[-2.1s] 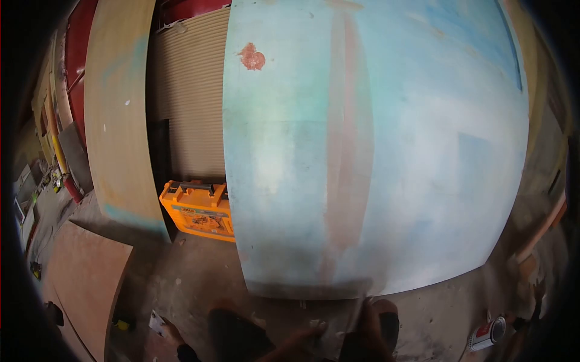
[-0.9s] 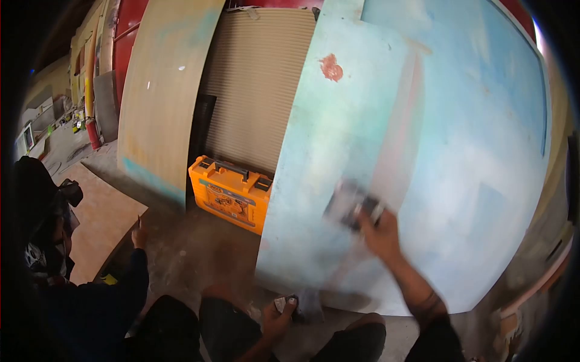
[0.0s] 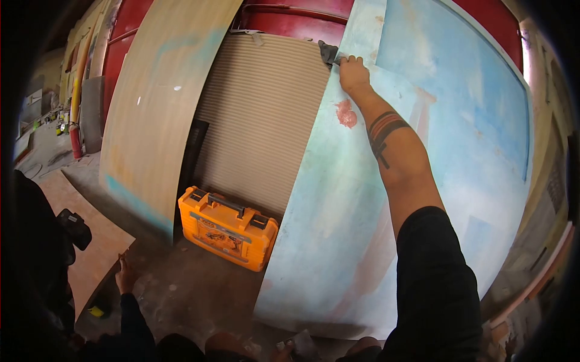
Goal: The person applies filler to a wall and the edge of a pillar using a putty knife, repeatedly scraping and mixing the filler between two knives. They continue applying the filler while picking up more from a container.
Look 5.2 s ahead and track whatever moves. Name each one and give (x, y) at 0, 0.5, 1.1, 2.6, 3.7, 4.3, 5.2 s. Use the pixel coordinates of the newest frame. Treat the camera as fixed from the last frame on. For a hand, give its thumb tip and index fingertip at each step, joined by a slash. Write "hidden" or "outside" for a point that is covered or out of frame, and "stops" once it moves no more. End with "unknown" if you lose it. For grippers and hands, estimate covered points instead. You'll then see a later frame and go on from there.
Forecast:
wide metal putty knife: (340, 61) (353, 49) (363, 54) (394, 76) (369, 56) (403, 131) (399, 348)
wide metal putty knife: (300, 344) (300, 347) (302, 344) hidden hidden (288, 341) (361, 334)
left hand: (290, 334)/(289, 331) (289, 336)/(287, 332) (288, 335)/(284, 330) (118, 275)/(113, 260) (105, 251)/(98, 240) (284, 334)/(290, 329) (355, 327)/(356, 326)
right hand: (346, 68)/(345, 62) (357, 54)/(358, 53) (369, 57)/(369, 57) (397, 84)/(396, 81) (373, 65)/(374, 64) (411, 147)/(402, 134) (399, 353)/(399, 349)

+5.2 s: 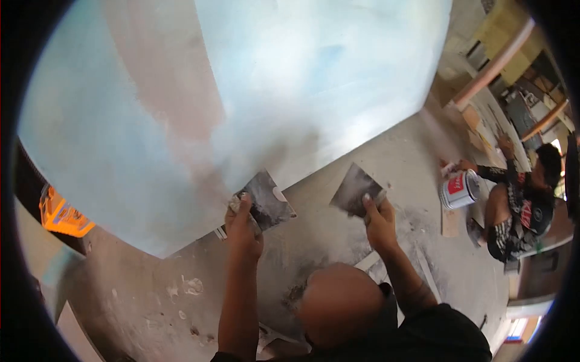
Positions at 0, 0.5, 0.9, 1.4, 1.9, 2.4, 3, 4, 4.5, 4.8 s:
wide metal putty knife: (357, 191) (347, 215) (321, 193) (313, 179) (305, 215) (331, 172) (317, 193) (359, 176) (373, 139) (367, 144)
wide metal putty knife: (266, 202) (315, 215) (288, 227) (273, 243) (283, 238) (290, 222) (284, 230) (327, 214) (314, 218) (316, 217)
left hand: (244, 198)/(248, 192) (312, 210)/(312, 207) (277, 223)/(275, 222) (260, 240)/(258, 237) (273, 233)/(279, 230) (275, 218)/(278, 213) (269, 226)/(277, 222) (320, 209)/(316, 209) (304, 214)/(305, 215) (305, 214)/(306, 214)
right hand: (362, 202)/(358, 191) (352, 216)/(348, 219) (326, 196)/(320, 194) (314, 181)/(318, 177) (312, 222)/(307, 209) (330, 184)/(333, 167) (320, 205)/(317, 188) (364, 177)/(360, 177) (372, 144)/(374, 140) (367, 147)/(369, 143)

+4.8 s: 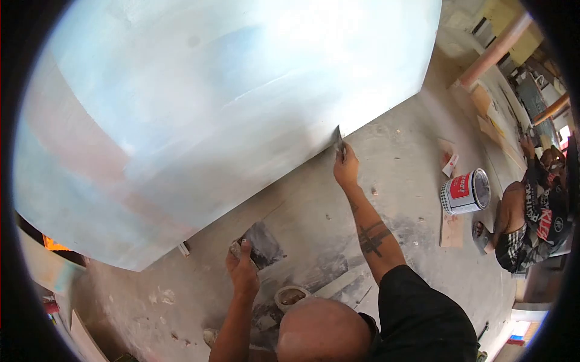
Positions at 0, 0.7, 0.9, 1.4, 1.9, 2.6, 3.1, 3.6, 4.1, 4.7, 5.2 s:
wide metal putty knife: (340, 143) (330, 158) (290, 232) (306, 220) (309, 201) (398, 107) (388, 110) (394, 105) (402, 111) (388, 120) (277, 218)
wide metal putty knife: (260, 245) (267, 243) (265, 240) (239, 232) (253, 243) (244, 229) (227, 231) (228, 232) (233, 231) (255, 213) (252, 209)
left hand: (246, 242)/(248, 241) (250, 235)/(258, 233) (253, 234)/(264, 230) (228, 240)/(226, 232) (252, 249)/(255, 234) (234, 231)/(236, 225) (217, 235)/(218, 232) (217, 235)/(216, 232) (220, 233)/(222, 236) (238, 211)/(241, 209) (236, 202)/(254, 194)
right hand: (340, 148)/(343, 141) (338, 169)/(335, 158) (308, 248)/(290, 240) (310, 226)/(305, 219) (325, 203)/(317, 201) (399, 113)/(403, 109) (389, 114)/(392, 111) (392, 110)/(396, 107) (403, 115)/(406, 114) (390, 128)/(392, 120) (295, 240)/(268, 230)

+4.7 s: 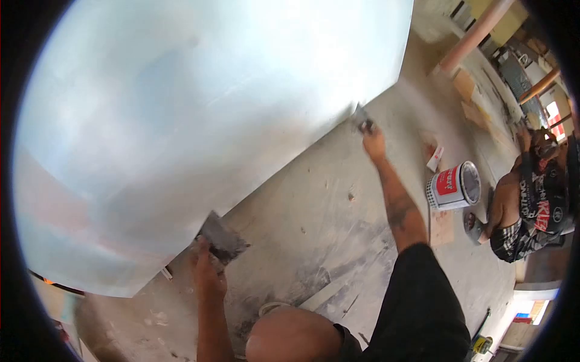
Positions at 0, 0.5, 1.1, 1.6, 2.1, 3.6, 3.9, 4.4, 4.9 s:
wide metal putty knife: (362, 119) (230, 257) (83, 166) hidden (319, 137) (402, 120) (412, 92) (402, 78) (397, 76)
wide metal putty knife: (220, 240) (206, 247) (104, 241) (94, 227) (247, 175) (383, 138) (366, 139) (349, 137) (348, 146)
left hand: (202, 241)/(207, 237) (190, 242)/(205, 232) (92, 237)/(98, 223) (87, 227)/(95, 213) (216, 187)/(238, 179) (378, 130)/(374, 129) (362, 130)/(357, 132) (342, 129)/(338, 130) (340, 135)/(334, 135)
right hand: (364, 128)/(366, 118) (255, 274)/(220, 272) (88, 225)/(91, 142) unknown

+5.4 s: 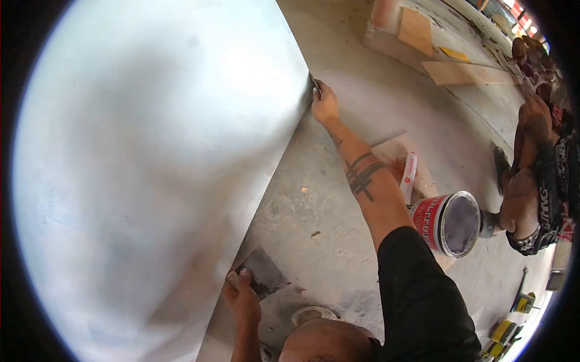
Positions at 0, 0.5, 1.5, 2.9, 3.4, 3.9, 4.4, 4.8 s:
wide metal putty knife: (314, 84) (316, 91) (331, 83) (322, 223) (300, 230) (333, 92) (325, 85) (323, 85)
wide metal putty knife: (261, 274) (265, 275) (255, 281) (238, 260) (268, 273) (261, 276) (253, 277) (255, 276)
left hand: (245, 271)/(245, 265) (248, 275)/(247, 269) (236, 272)/(244, 263) (215, 267)/(220, 252) (257, 276)/(253, 263) (247, 277)/(244, 269) (239, 277)/(239, 271) (241, 277)/(241, 272)
right hand: (315, 90)/(316, 80) (321, 96)/(320, 87) (335, 84)/(339, 74) (333, 228)/(325, 215) (310, 231)/(306, 222) (338, 88)/(336, 88) (329, 82)/(326, 80) (325, 78)/(322, 79)

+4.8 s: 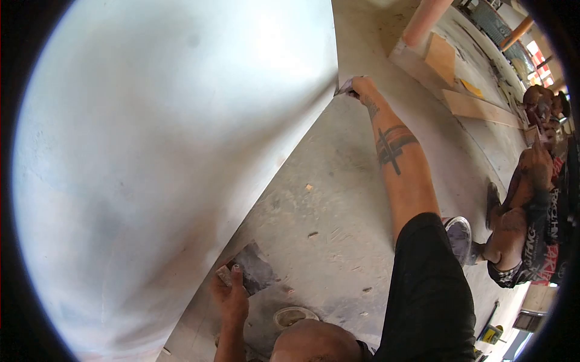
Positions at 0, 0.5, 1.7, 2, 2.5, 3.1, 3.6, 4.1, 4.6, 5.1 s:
wide metal putty knife: (346, 88) (359, 94) (341, 83) (346, 82) (331, 218) (319, 252) (318, 245) (358, 154) (346, 89) (335, 88)
wide metal putty knife: (250, 270) (252, 273) (246, 281) (240, 286) (261, 262) (244, 268) (265, 267) (281, 276) (269, 281) (268, 280)
left hand: (236, 269)/(235, 263) (238, 274)/(237, 268) (233, 281)/(230, 275) (228, 283)/(227, 275) (242, 257)/(255, 255) (224, 261)/(229, 250) (246, 268)/(246, 258) (269, 273)/(268, 264) (255, 278)/(256, 272) (256, 278)/(255, 272)
right hand: (350, 81)/(347, 81) (365, 91)/(362, 90) (345, 73)/(343, 78) (351, 72)/(348, 72) (329, 227)/(328, 221) (325, 262)/(319, 245) (325, 257)/(320, 250) (361, 164)/(357, 167) (348, 96)/(351, 92) (332, 96)/(336, 89)

